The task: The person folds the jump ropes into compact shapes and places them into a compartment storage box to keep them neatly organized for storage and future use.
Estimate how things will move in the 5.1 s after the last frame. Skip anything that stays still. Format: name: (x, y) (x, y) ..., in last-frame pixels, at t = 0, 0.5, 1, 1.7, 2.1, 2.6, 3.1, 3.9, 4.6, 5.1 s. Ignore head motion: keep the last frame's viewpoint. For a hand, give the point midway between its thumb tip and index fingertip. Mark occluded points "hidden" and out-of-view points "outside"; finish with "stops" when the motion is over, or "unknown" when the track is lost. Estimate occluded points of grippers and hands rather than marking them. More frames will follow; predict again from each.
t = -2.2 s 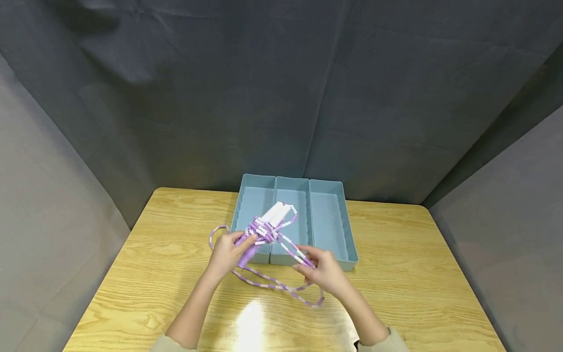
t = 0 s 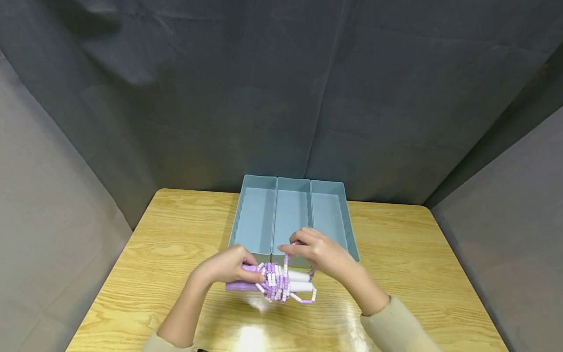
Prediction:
purple and white beaded jump rope: (274, 282) (276, 277) (275, 251) (269, 230) (264, 222) (258, 219) (265, 233) (276, 277) (278, 270) (274, 237)
left hand: (265, 278) (271, 273) (269, 255) (268, 239) (264, 234) (256, 234) (258, 244) (263, 273) (273, 268) (269, 245)

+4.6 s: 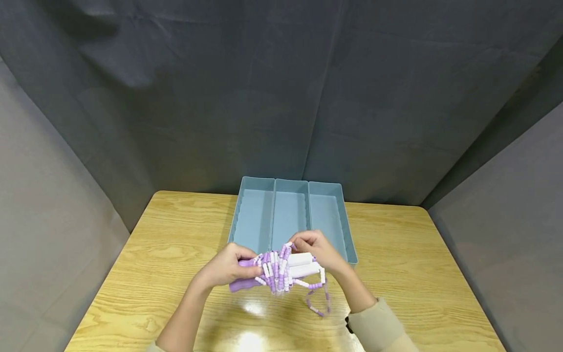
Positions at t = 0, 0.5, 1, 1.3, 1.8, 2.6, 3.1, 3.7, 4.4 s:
purple and white beaded jump rope: (276, 271) (272, 238) (265, 228) (263, 228) (268, 242) (276, 278) (279, 277) (275, 247) (267, 233)
left hand: (271, 269) (267, 246) (263, 238) (258, 240) (256, 251) (258, 274) (270, 274) (268, 253) (263, 243)
right hand: (299, 245) (300, 249) (293, 249) (295, 252) (301, 255) (305, 266) (307, 256) (304, 257) (306, 250)

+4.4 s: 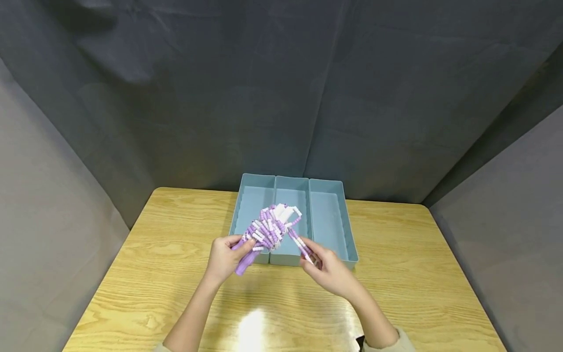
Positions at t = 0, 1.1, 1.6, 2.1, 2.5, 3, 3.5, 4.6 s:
purple and white beaded jump rope: (267, 231) (277, 246) (279, 260) (280, 265) (281, 270) (279, 263) (275, 248) (279, 245)
left hand: (263, 241) (266, 254) (266, 264) (269, 269) (268, 272) (268, 267) (269, 255) (272, 255)
right hand: (306, 249) (309, 250) (308, 260) (312, 253) (312, 250) (317, 233) (337, 226) (323, 234)

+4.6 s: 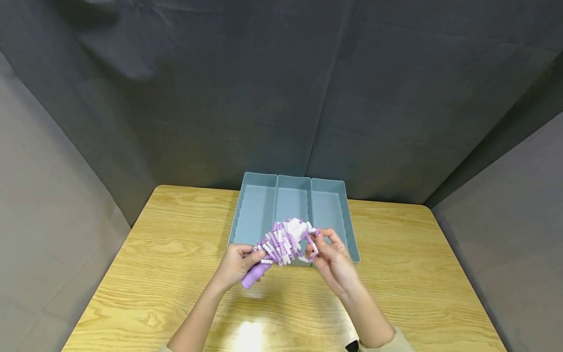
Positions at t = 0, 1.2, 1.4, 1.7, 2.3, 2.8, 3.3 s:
purple and white beaded jump rope: (281, 244) (283, 251) (282, 250) (283, 251) (285, 255) (285, 256) hidden

